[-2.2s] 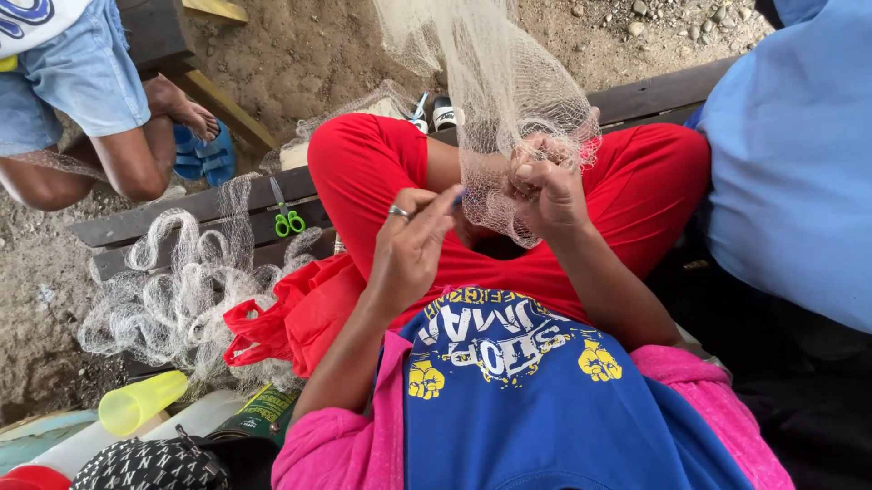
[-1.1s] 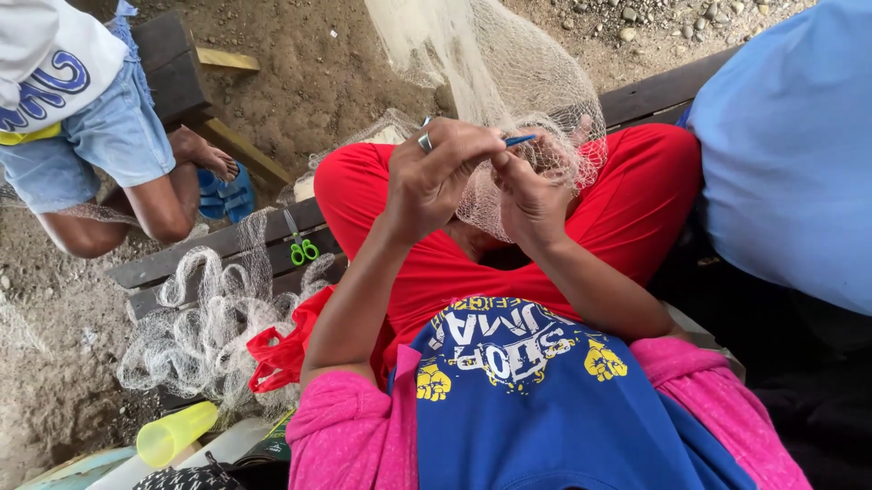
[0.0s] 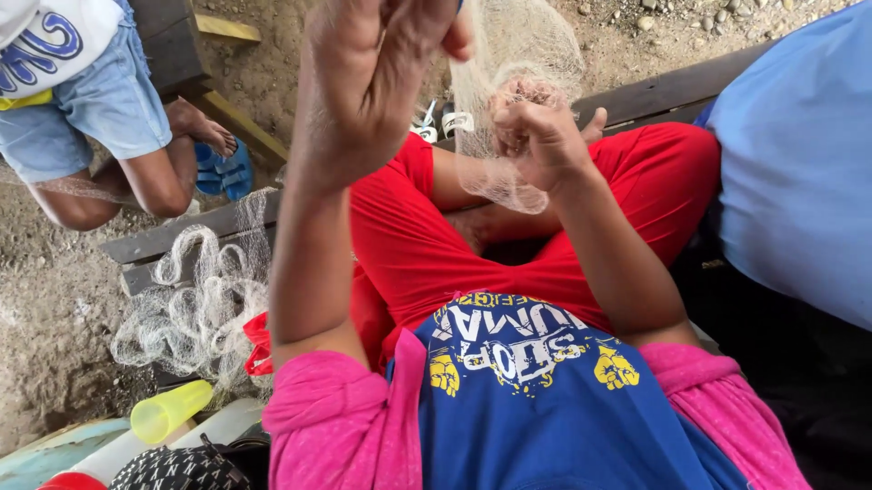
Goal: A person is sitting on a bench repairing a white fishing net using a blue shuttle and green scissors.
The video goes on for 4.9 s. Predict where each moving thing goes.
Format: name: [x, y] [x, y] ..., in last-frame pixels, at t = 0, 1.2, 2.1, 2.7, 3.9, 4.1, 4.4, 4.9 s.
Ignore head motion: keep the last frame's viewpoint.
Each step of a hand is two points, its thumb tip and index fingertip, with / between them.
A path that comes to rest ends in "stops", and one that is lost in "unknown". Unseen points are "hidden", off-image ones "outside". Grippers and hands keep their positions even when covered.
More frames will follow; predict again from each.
white fishing net: [515, 82] [526, 78] [533, 88] [544, 79] [543, 96] [538, 95] [528, 98] [533, 85]
blue netting shuttle: [458, 7] [381, 239] hidden hidden [461, 128] [495, 144] [519, 177] [521, 270]
left hand: [446, 21]/[471, 7] [389, 252]/[405, 240] [505, 259]/[530, 244] [535, 286]/[561, 274] [484, 126]/[516, 132] [491, 138]/[521, 147] [508, 168]/[529, 174] [564, 353]/[567, 348]
right hand: [500, 116]/[521, 135] [525, 133]/[535, 127] [503, 165]/[511, 156] [534, 137]/[543, 129] [547, 142]/[538, 156] [538, 149]/[538, 158] [514, 155]/[546, 119] [534, 143]/[521, 142]

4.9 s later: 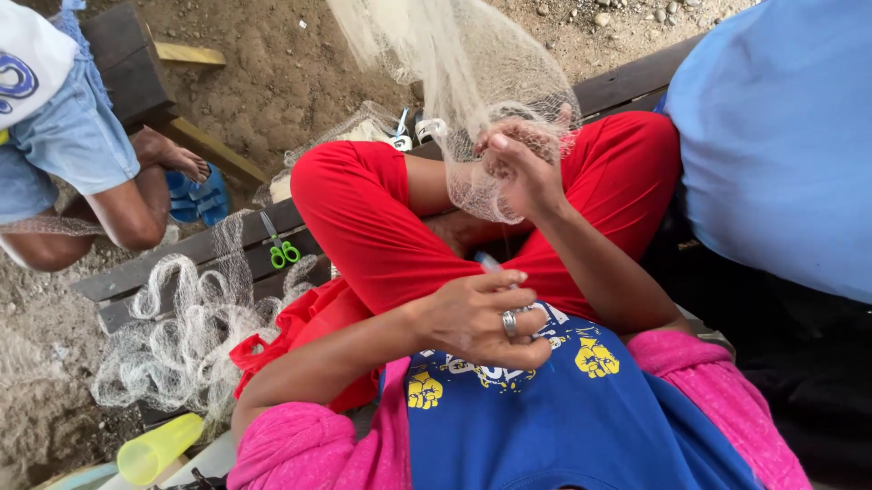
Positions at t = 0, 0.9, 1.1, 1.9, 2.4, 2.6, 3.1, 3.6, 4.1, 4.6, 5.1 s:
white fishing net: [490, 88] [478, 98] [485, 99] [545, 81] [545, 78] [551, 75] [544, 77] [559, 81] [553, 84] [532, 76] [514, 82]
blue netting shuttle: [493, 268] [494, 291] [486, 280] [443, 105] [476, 117] [271, 241] [318, 164] [453, 70] [466, 71] [498, 150] [618, 336]
left hand: [541, 345]/[545, 340] [482, 288]/[493, 287] [477, 278]/[485, 274] [470, 92]/[484, 104] [454, 121]/[470, 108] [302, 240]/[290, 228] [318, 158]/[319, 144] [483, 65]/[485, 87] [495, 67]/[483, 103] [521, 149]/[513, 161] [639, 368]/[650, 374]
right hand: [497, 144]/[485, 144] [458, 155]/[462, 150] [463, 150]/[468, 147] [574, 114]/[556, 115] [562, 107]/[557, 111] [603, 80]/[595, 74] [583, 96]/[567, 88] [572, 119]/[557, 118] [562, 126]/[550, 126] [534, 142]/[529, 141] [545, 121]/[526, 128]

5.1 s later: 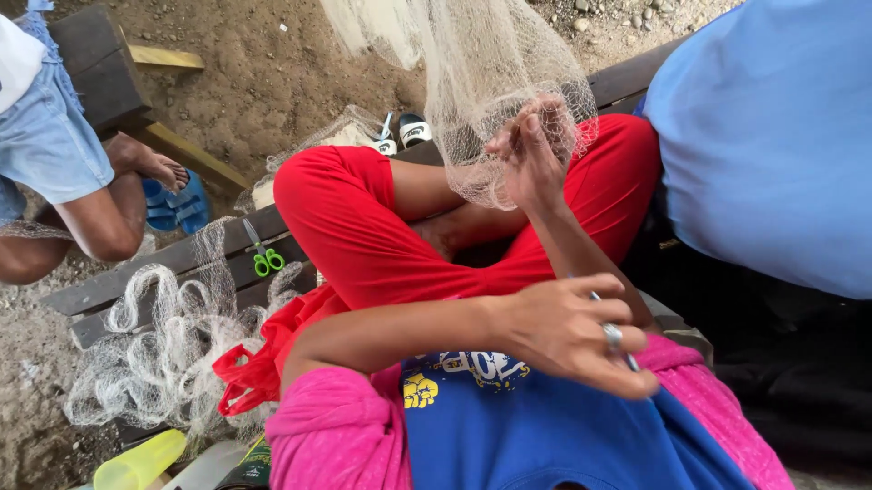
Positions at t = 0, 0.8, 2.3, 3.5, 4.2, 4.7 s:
blue netting shuttle: [613, 333] [705, 408] [699, 416] [685, 402] [690, 406] [708, 404]
left hand: [636, 365]/[646, 371] [698, 390]/[727, 411] [672, 391]/[705, 402] [654, 382]/[692, 394] [655, 382]/[694, 386] [671, 375]/[712, 387]
right hand: [533, 121]/[514, 127] [527, 130]/[511, 124] [533, 147]/[538, 131] [564, 112]/[560, 109] [543, 125]/[547, 117] [520, 134]/[525, 114]

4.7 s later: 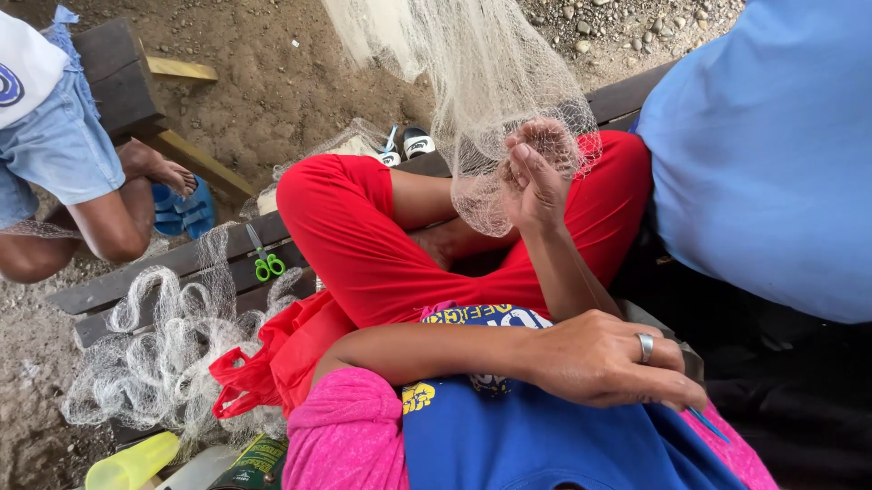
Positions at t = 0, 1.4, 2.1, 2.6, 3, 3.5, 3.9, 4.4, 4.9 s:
white fishing net: [504, 98] [486, 116] [481, 106] [487, 105] [476, 108] [455, 118] [479, 100] [498, 98] [487, 106]
blue netting shuttle: [698, 415] [825, 345] [832, 365] [827, 373] [763, 369] [772, 386] [787, 425] [782, 458] [744, 453]
left hand: [661, 386]/[701, 399] [777, 330]/[828, 322] [778, 338]/[843, 347] [773, 359]/[832, 348] [675, 333]/[737, 337] [688, 334]/[756, 361] [701, 371]/[769, 398] [710, 397]/[763, 428] [672, 387]/[729, 427]
right hand: [519, 149]/[524, 130] [486, 176]/[513, 149] [498, 168]/[530, 137] [510, 160]/[535, 126] [468, 155]/[492, 121] [482, 149]/[521, 138] [508, 146]/[512, 136] [556, 117]/[555, 119] [516, 146]/[524, 145]

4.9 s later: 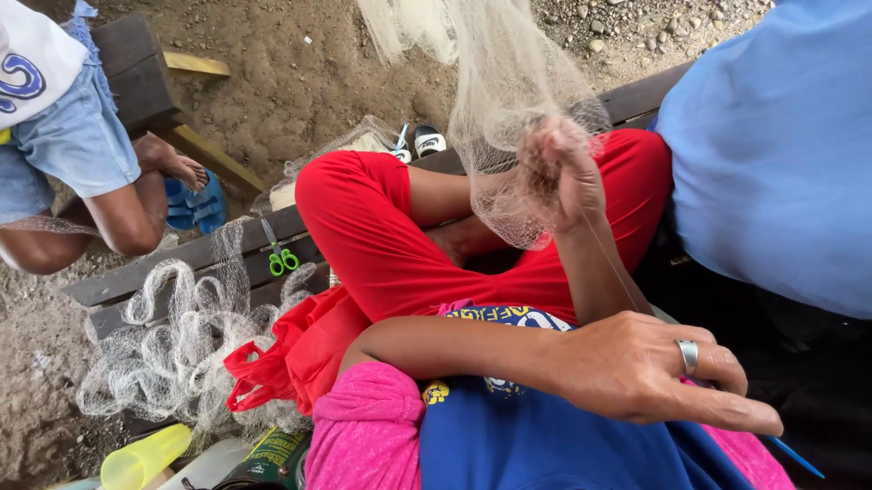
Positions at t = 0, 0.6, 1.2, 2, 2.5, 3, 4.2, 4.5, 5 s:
white fishing net: [518, 102] [505, 108] [504, 111] [501, 128] [498, 128] [486, 127] [484, 138] [491, 133] [493, 136]
blue netting shuttle: [783, 448] [761, 464] [755, 462] [867, 438] hidden hidden [465, 189] [481, 178] [474, 179]
left hand: [707, 382]/[768, 422] [694, 404]/[748, 434] [684, 405]/[739, 432] [777, 388]/[862, 413] [820, 365]/outside [607, 227]/[647, 186] [444, 185]/[458, 190] [463, 179]/[485, 176] [437, 179]/[456, 173]
right hand: [546, 142]/[553, 141] [534, 148]/[533, 145] [508, 165]/[515, 161] [506, 208]/[505, 209] [507, 190]/[506, 192] [507, 189]/[507, 189] [471, 200]/[471, 199] [485, 184]/[487, 183] [490, 191]/[494, 188]

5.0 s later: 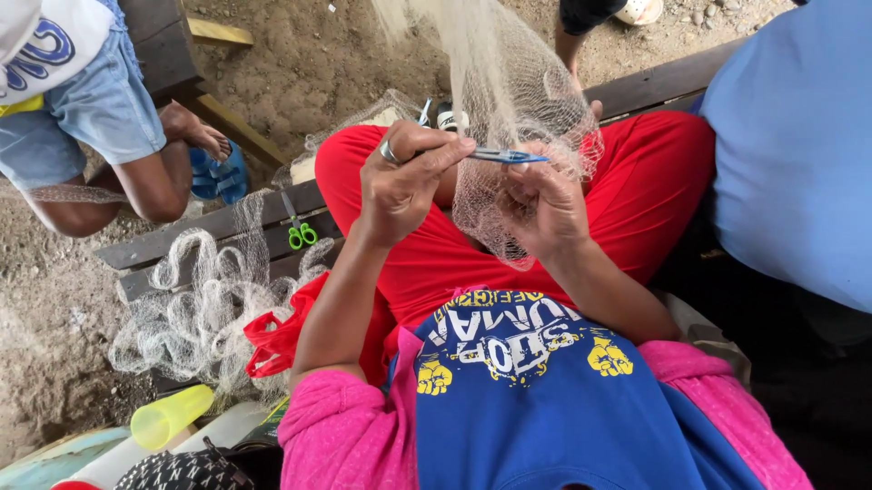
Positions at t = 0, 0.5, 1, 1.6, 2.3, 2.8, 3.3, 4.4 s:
white fishing net: [518, 109] [503, 111] [509, 87] [508, 92] [503, 109] [515, 102] [518, 100] [534, 82]
blue netting shuttle: [493, 155] [500, 158] [497, 152] [398, 265] [493, 264] [511, 272] [512, 273] [564, 274]
left hand: [454, 153]/[474, 147] [477, 161]/[481, 137] [537, 182]/[540, 180] [387, 260]/[414, 255] [495, 266]/[495, 235] [498, 270]/[502, 240] [504, 277]/[511, 246] [557, 278]/[578, 241]
right hand: [510, 169]/[515, 166] [498, 163]/[518, 169] [552, 148]/[598, 153] [501, 146]/[506, 146] [487, 166]/[580, 103] [506, 157]/[514, 151] [514, 158]/[521, 151] [559, 124]/[547, 129]

